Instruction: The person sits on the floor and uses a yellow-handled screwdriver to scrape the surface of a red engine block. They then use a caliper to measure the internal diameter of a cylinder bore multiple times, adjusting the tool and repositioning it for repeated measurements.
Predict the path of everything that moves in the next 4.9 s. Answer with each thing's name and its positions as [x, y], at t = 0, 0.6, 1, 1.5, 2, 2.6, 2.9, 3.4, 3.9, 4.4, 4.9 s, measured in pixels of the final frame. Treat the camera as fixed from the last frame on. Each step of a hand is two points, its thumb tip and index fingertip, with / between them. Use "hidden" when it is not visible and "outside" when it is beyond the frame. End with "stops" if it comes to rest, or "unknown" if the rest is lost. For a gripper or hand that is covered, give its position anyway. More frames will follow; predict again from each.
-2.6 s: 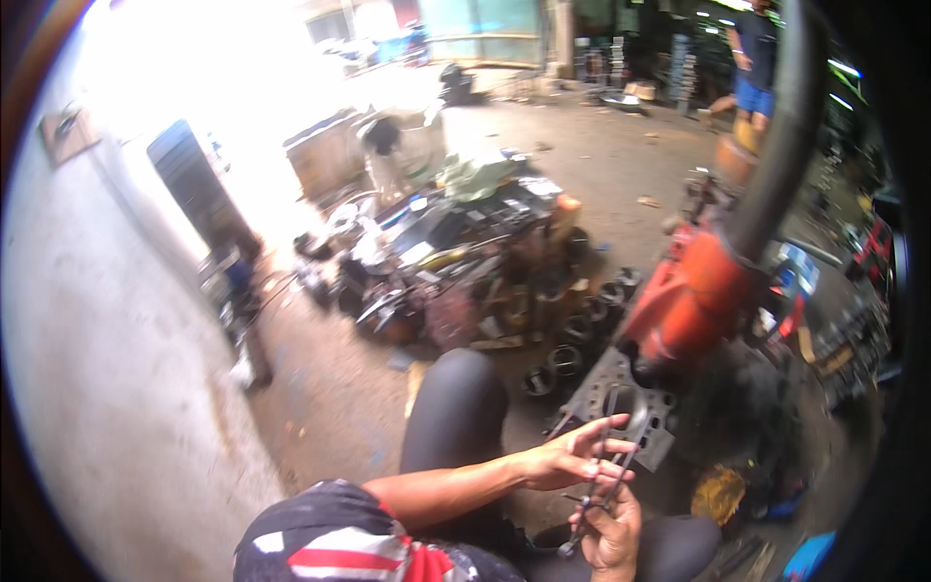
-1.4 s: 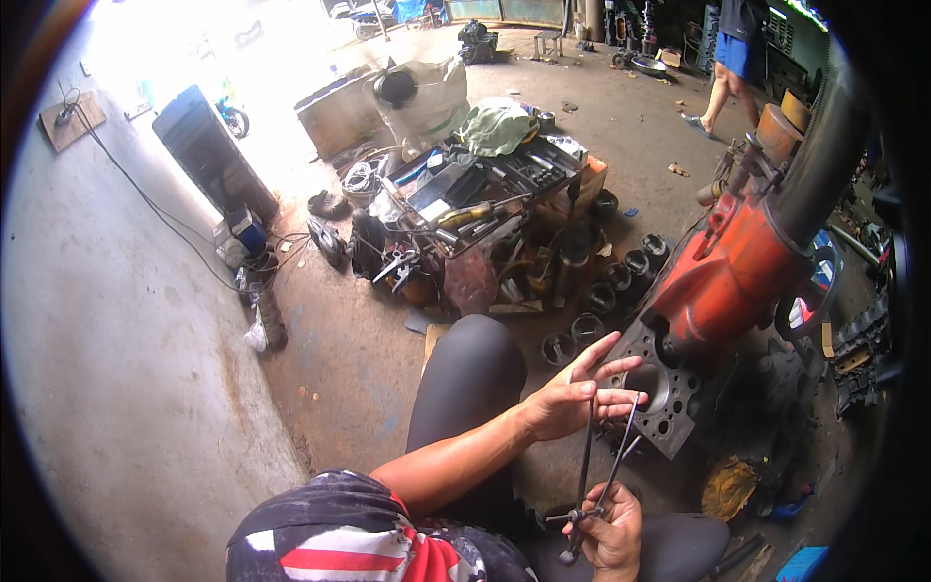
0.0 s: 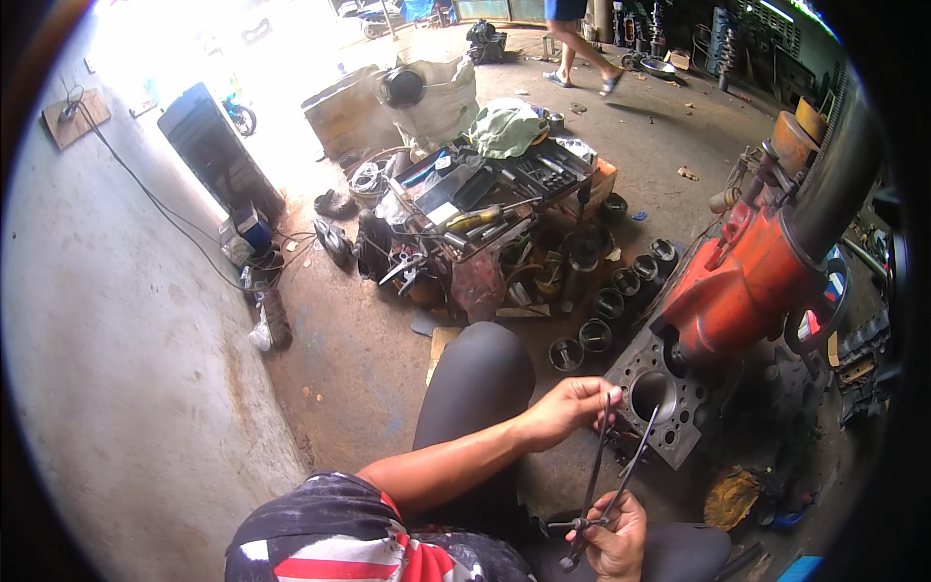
metal spring caliper: [605, 486] [601, 487] [593, 491] [586, 492] [578, 496] [579, 495] [587, 499] [604, 489] [609, 481] stops
left hand: [615, 391]/[618, 408] [627, 457]/[642, 438] [622, 443]/[636, 416] [620, 419]/[628, 392] [613, 405]/[619, 383] [613, 395]/[620, 377] [587, 350]/[594, 344] [467, 333]/[484, 340] [463, 397]/[479, 406] stops
right hand: [584, 529]/[598, 502] [579, 526]/[594, 501] [574, 528]/[591, 502] [571, 531]/[587, 505] [565, 535]/[581, 509] [567, 535]/[580, 506] [569, 539]/[583, 509] [584, 531]/[597, 501] [590, 522]/[604, 494] stops

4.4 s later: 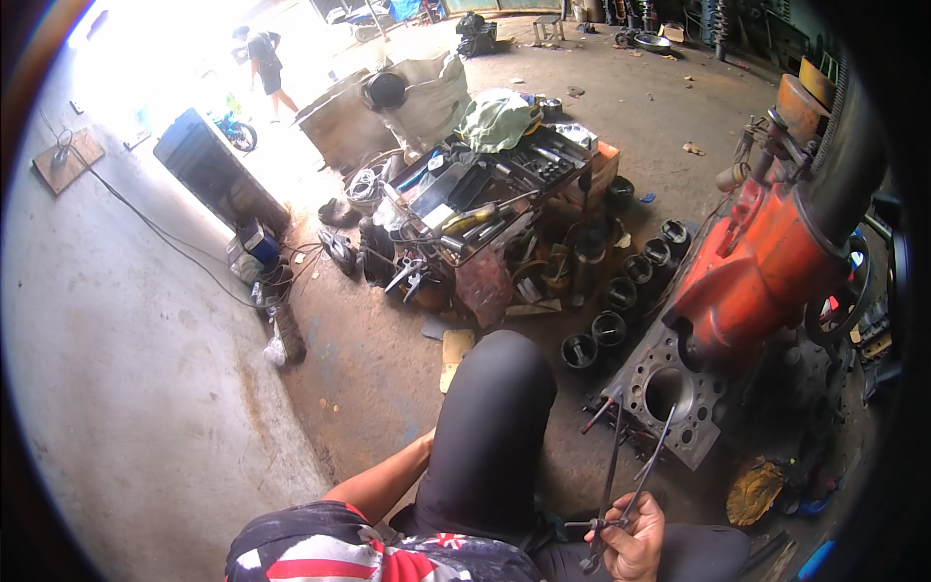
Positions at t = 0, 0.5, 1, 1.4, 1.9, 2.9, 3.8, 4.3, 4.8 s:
metal spring caliper: [621, 489] [621, 488] [620, 490] [621, 489] [621, 488] [627, 454] [652, 418] [662, 407] [664, 402]
left hand: [470, 399]/[486, 406] [476, 399]/[492, 406] [477, 408]/[493, 413] [476, 413]/[492, 418] [467, 342]/[481, 342] [684, 336]/[693, 318] [647, 412]/[617, 428] [657, 399]/[634, 414] [661, 393]/[639, 407]
right hand: [603, 529]/[619, 500] [603, 527]/[618, 500] [604, 529]/[619, 501] [603, 529]/[618, 500] [594, 526]/[625, 491] [606, 478]/[622, 466] [640, 428]/[650, 421] [652, 414]/[661, 409] [656, 407]/[663, 403]

